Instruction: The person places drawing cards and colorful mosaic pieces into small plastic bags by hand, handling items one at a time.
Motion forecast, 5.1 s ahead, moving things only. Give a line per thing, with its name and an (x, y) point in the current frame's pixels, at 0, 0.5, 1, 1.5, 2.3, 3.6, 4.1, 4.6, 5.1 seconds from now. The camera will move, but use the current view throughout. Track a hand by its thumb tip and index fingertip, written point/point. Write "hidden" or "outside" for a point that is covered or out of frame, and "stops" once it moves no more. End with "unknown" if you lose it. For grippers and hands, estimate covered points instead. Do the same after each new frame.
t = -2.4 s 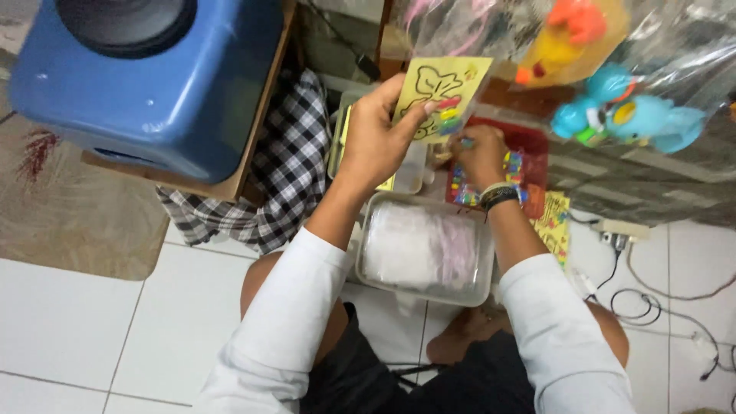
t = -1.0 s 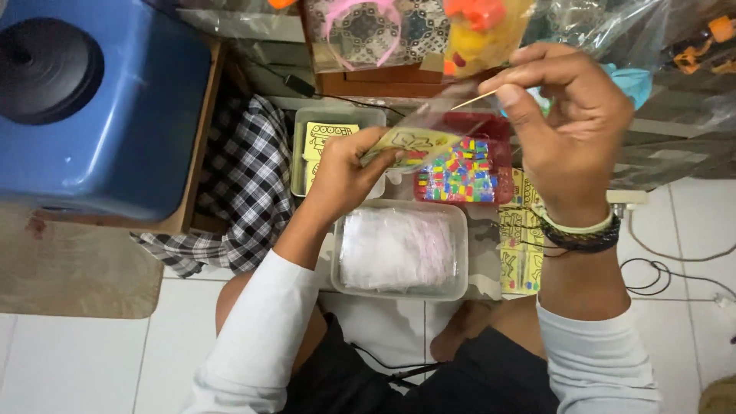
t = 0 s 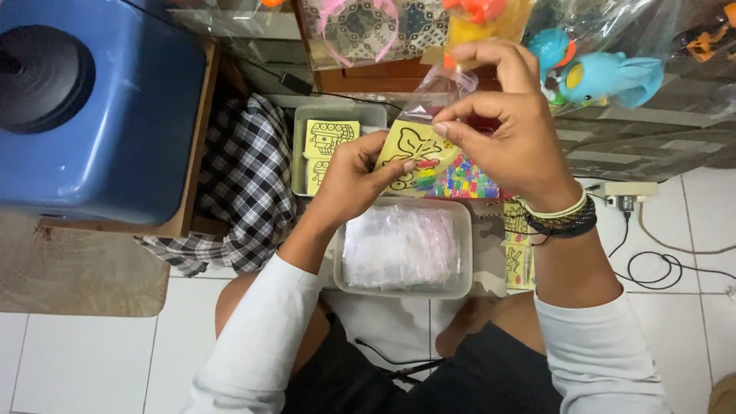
bagged yellow fish card with mosaic pieces: (416, 155) (411, 157) (408, 163) (401, 160) (401, 149) (407, 154) (467, 147) (503, 190) (520, 211)
left hand: (410, 169)/(412, 157) (407, 166)/(412, 154) (407, 162)/(410, 140) (395, 133)/(401, 122) (392, 137)/(394, 115) (386, 148)/(383, 137) (401, 163)/(398, 158) (364, 248)/(356, 236) (360, 241)/(356, 228)
right hand: (442, 131)/(438, 125) (446, 136)/(437, 124) (442, 147)/(442, 143) (426, 142)/(428, 131) (446, 117)/(461, 69) (442, 147)/(443, 120) (514, 136)/(516, 139) unknown

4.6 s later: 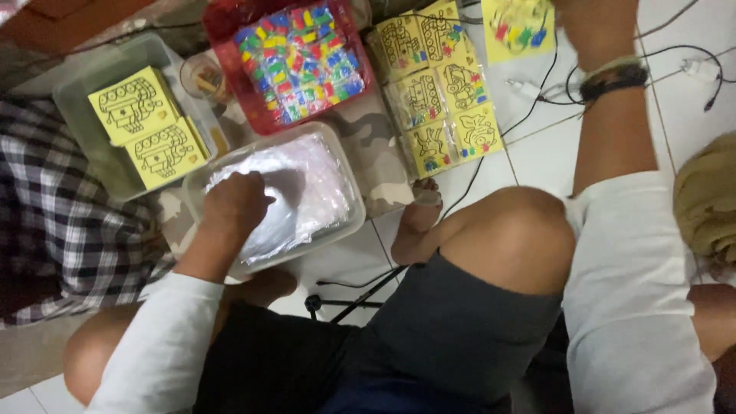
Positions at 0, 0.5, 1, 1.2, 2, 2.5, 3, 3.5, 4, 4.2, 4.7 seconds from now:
bagged yellow fish card with mosaic pieces: (365, 61) (437, 47) (395, 26) (383, 26) stops
small clear plastic bag: hidden hidden (278, 195) (268, 190) (205, 124) (139, 120) (132, 127) (97, 83) (9, 147) outside outside
left hand: (270, 201)/(257, 191) (263, 195)/(253, 183) (263, 211)/(252, 190) (270, 207)/(270, 197) (209, 161)/(184, 134) (138, 124)/(154, 114) (130, 114)/(133, 107) (114, 122)/(111, 106) outside outside outside

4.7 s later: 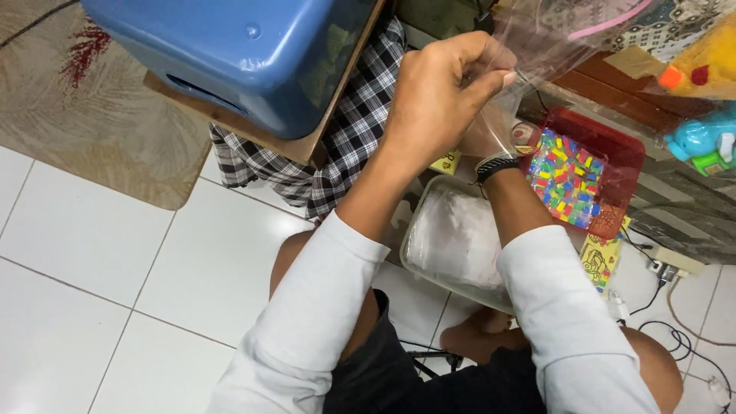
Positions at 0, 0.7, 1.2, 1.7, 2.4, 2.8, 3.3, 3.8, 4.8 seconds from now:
small clear plastic bag: (512, 94) (546, 67) (602, 157) (627, 191) (608, 180) (616, 169) (610, 139) (578, 123) (600, 112)
yellow tank drawing card: (508, 117) (577, 135) outside outside (685, 154) (601, 183) (590, 154) (563, 136) (580, 130)
left hand: (505, 80)/(506, 68) (538, 93)/(535, 82) (596, 169)/(596, 163) (630, 188)/(636, 180) (614, 181)/(609, 176) (613, 173)/(616, 162) (565, 158)/(573, 152) (549, 139)/(561, 129) (573, 137)/(573, 127)
right hand: (444, 125)/(446, 117) (600, 151)/(606, 126) outside outside outside (659, 181)/(671, 170) (680, 153)/(687, 150) (564, 202)/(563, 182) (602, 190)/(596, 182)

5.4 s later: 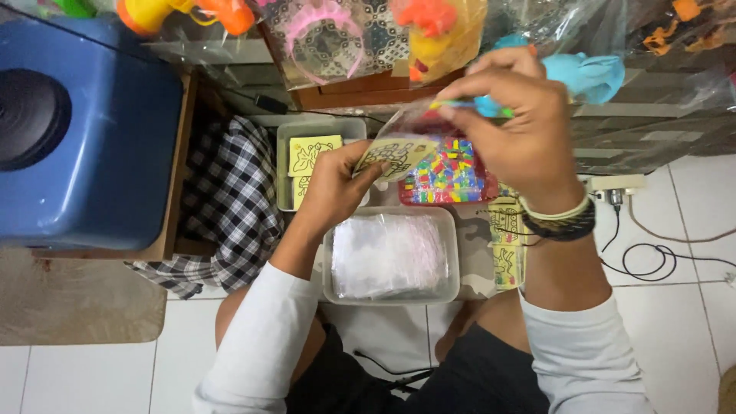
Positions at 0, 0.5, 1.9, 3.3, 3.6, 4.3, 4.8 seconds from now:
small clear plastic bag: (403, 145) (400, 150) (300, 106) (396, 153) (390, 155) (378, 139) (374, 147)
yellow tank drawing card: (394, 156) (395, 165) (300, 112) (392, 165) (387, 165) (377, 150) (374, 158)
strip of colorful mosaic pieces: (469, 107) (414, 125) (300, 113) (393, 163) (390, 164) (385, 169) (377, 177)
thin wooden stick: hidden hidden hidden (407, 133) (395, 143) hidden hidden
left hand: (382, 168)/(388, 156) (389, 173)/(394, 164) (297, 128)/(290, 108) (383, 173)/(386, 163) (383, 174)/(388, 164) (380, 167)/(381, 137) (364, 138)/(369, 131)
right hand: (446, 115)/(446, 98) (426, 132)/(421, 108) (380, 161)/(381, 163) (415, 125)/(416, 117) (404, 133)/(401, 128) (407, 131)/(407, 130) (392, 133)/(394, 103)

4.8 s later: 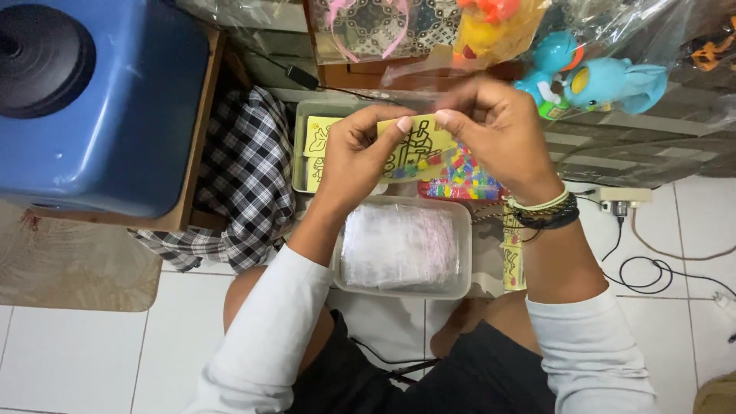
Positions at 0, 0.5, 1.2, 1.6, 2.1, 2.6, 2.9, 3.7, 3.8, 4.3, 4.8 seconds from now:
small clear plastic bag: (416, 136) (413, 132) (416, 126) (426, 142) (420, 153) (419, 159) (430, 157) (588, 226) (551, 253) (482, 276) (513, 261)
yellow tank drawing card: (415, 147) (412, 150) (415, 142) (428, 146) (422, 153) (421, 159) (435, 158) (592, 226) (555, 252) (485, 275) (527, 272)
strip of colorful mosaic pieces: (416, 167) (413, 167) (412, 161) (425, 160) (422, 164) (423, 181) (433, 182) (587, 235) (552, 268) (479, 291) (513, 272)
small clear plastic bag: hidden hidden hidden hidden hidden hidden hidden hidden hidden (366, 246) (380, 236)
left hand: (407, 125)/(413, 118) (387, 100)/(377, 58) (407, 122)/(417, 100) (409, 132)/(417, 116) (406, 137)/(404, 131) (397, 146)/(398, 130) (413, 140)/(411, 129) (363, 244)/(359, 219) (361, 257)/(359, 227) (356, 255)/(359, 236) (373, 241)/(371, 239)
right hand: (438, 122)/(445, 91) (449, 96)/(440, 114) (444, 126)/(456, 87) (455, 134)/(461, 113) (449, 137)/(451, 133) (447, 145)/(450, 134) (462, 155)/(463, 141) (633, 240)/(636, 244) (577, 253)/(579, 257) (504, 272)/(514, 272) (542, 152)/(547, 148)

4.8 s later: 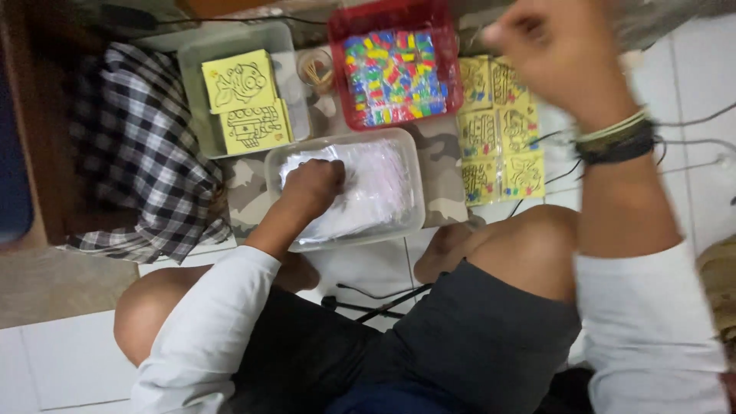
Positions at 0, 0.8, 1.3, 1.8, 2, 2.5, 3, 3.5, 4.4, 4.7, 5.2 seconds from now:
small clear plastic bag: (342, 182) (314, 111) (295, 98) (174, 51) (146, 68) (128, 68) (148, 56) (307, 84) (309, 97) (307, 106) (304, 78)
yellow fish drawing card: (239, 82) (239, 82) (239, 82) hidden hidden hidden (291, 73) outside outside (313, 2) (306, 84)
left hand: (335, 189)/(333, 187) (315, 144)/(315, 120) (294, 114)/(293, 93) (170, 86)/(155, 74) (142, 86)/(124, 74) (121, 77)/(96, 65) (159, 79)/(149, 71) (319, 96)/(314, 89) (317, 91)/(321, 76) (307, 87)/(318, 83) (310, 85)/(313, 72)
right hand: (492, 35)/(499, 27) (332, 106)/(326, 98) (306, 109)/(307, 90) (284, 112)/(274, 103) (272, 102)/(277, 90) (254, 109)/(264, 106) (328, 78)/(293, 53) outside outside outside (338, 32)/(323, 24)

